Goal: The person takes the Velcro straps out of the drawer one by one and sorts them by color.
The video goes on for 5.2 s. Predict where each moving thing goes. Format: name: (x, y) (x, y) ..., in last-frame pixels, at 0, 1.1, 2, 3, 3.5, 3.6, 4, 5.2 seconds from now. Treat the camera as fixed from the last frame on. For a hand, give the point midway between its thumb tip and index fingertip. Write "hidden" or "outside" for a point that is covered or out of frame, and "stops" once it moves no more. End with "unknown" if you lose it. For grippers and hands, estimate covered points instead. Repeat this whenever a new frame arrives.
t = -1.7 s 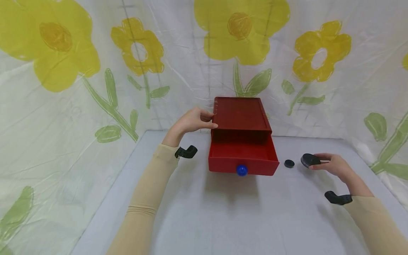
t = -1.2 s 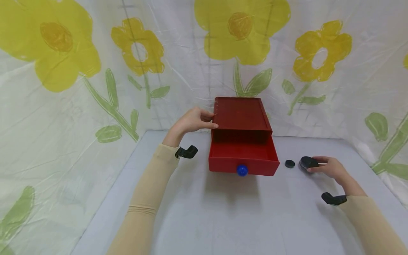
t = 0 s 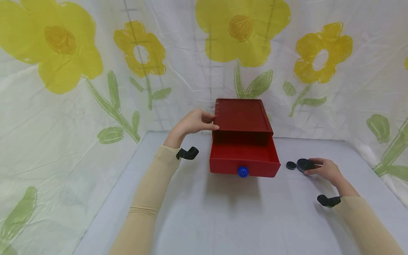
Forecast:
right hand: (305, 166) (307, 163) (301, 157) (287, 158) (270, 170) (266, 171) (255, 178) (243, 176)

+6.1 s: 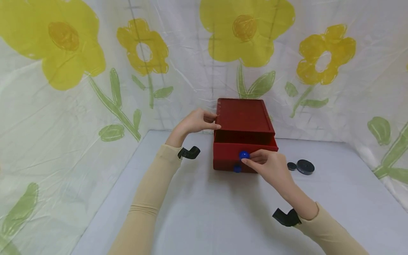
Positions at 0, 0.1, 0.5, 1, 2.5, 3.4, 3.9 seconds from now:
red drawer with blue knob: (245, 150) (244, 147) (243, 143) (243, 139) stops
right hand: (243, 161) (242, 157) (242, 151) (241, 146) (240, 155) (236, 161) (236, 160)

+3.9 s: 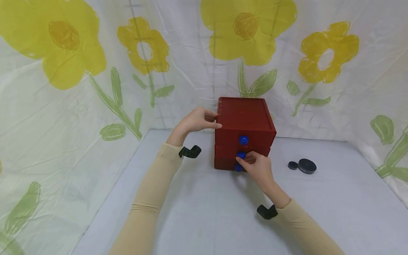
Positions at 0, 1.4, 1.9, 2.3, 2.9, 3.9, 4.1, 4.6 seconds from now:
red drawer with blue knob: (242, 154) (244, 163) (244, 167) (244, 171) (244, 174) stops
right hand: (237, 160) (239, 177) (240, 182) (240, 187) (240, 191) (245, 190) (249, 186) (254, 169)

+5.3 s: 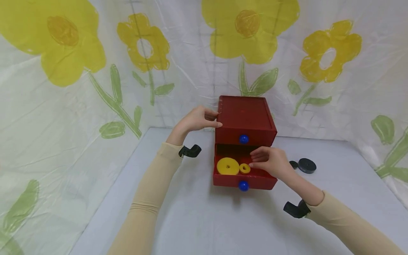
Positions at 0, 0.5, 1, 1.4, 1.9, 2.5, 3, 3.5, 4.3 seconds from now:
small yellow Velcro roll: (245, 169) (245, 169) (245, 169) (243, 169) (244, 169) (252, 162) (263, 159) (275, 158) (291, 159)
right hand: (248, 160) (244, 163) (240, 166) (239, 169) (240, 169) (245, 163) (255, 160) (268, 158) (283, 159)

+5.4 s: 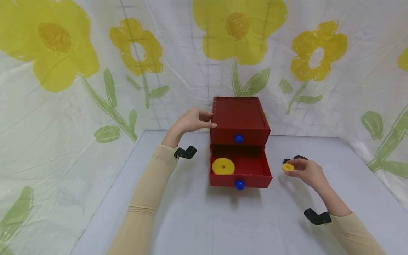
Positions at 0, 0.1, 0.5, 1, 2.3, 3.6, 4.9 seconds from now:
right hand: (283, 168) (284, 168) (287, 171) (288, 173) (282, 159) (242, 156) (224, 165)

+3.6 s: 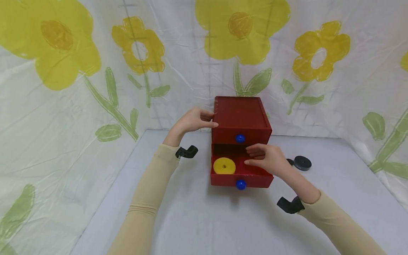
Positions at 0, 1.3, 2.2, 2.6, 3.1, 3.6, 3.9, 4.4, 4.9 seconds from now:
large yellow Velcro roll: (224, 166) (224, 166) (225, 166) (231, 163) (241, 159) (249, 156) (255, 155) (265, 154) (275, 154)
right hand: (244, 156) (225, 165) (225, 166) (230, 163) (239, 159) (249, 156) (254, 155) (265, 154) (274, 155)

